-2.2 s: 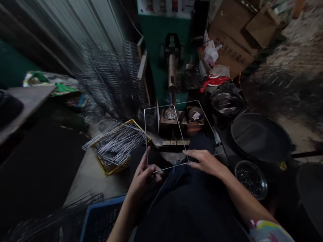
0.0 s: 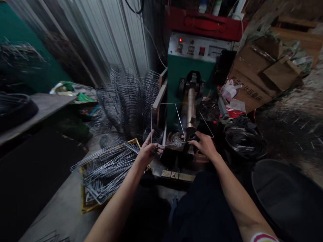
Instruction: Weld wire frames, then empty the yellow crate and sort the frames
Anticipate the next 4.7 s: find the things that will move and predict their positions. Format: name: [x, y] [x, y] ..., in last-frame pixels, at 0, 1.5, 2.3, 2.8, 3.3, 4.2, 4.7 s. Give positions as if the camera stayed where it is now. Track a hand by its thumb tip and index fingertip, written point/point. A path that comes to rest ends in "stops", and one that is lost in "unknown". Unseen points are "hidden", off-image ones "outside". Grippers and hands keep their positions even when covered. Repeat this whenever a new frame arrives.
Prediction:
rectangular wire frame: [180, 124] hidden [208, 174] [201, 170] [188, 160] [183, 150] [180, 151]
small metal piece: hidden hidden hidden hidden [223, 178] [187, 150] [185, 149]
right hand: [191, 140]/[191, 132] [244, 212]/[240, 208] unknown

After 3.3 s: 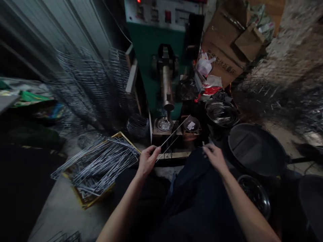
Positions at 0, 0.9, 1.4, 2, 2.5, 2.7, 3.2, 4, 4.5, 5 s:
rectangular wire frame: [172, 136] [166, 129] [163, 130] [163, 128] [166, 123] [167, 124] [167, 125] [137, 150] [50, 152] hidden
small metal piece: [203, 144] [170, 128] [168, 127] [167, 125] [171, 121] [171, 121] hidden hidden hidden hidden
left hand: [161, 148]/[159, 154] [156, 145]/[155, 153] [154, 142]/[154, 150] [154, 140]/[154, 147] [156, 135]/[156, 142] [156, 132]/[154, 139] [155, 129]/[152, 137] [110, 164]/[111, 171] [4, 208]/[22, 209] [80, 193]/[79, 194]
right hand: [205, 148]/[205, 150] [169, 129]/[171, 133] [168, 127]/[171, 131] [168, 124]/[169, 127] [170, 122]/[173, 126] [172, 121]/[174, 125] [179, 130]/[181, 135] [209, 153]/[211, 152] [205, 151]/[210, 150] [199, 150]/[204, 148]

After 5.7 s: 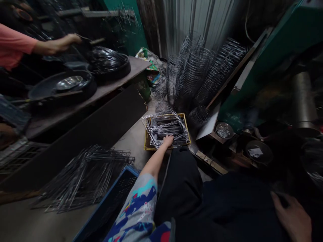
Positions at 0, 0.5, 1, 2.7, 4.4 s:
left hand: [173, 143]/[173, 139] [167, 144]/[172, 143] [163, 145]/[169, 142] outside/[273, 220] [143, 185]/[149, 177]
right hand: [271, 191]/[276, 195] [265, 189]/[269, 191] [254, 182]/[254, 183] outside [153, 212]/[155, 194]

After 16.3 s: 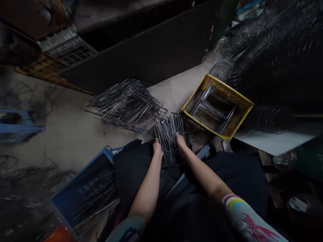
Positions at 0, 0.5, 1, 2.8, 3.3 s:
left hand: [158, 137]/[163, 138] [160, 137]/[163, 137] [171, 122]/[169, 127] [179, 132]/[177, 140] [181, 131]/[179, 139]

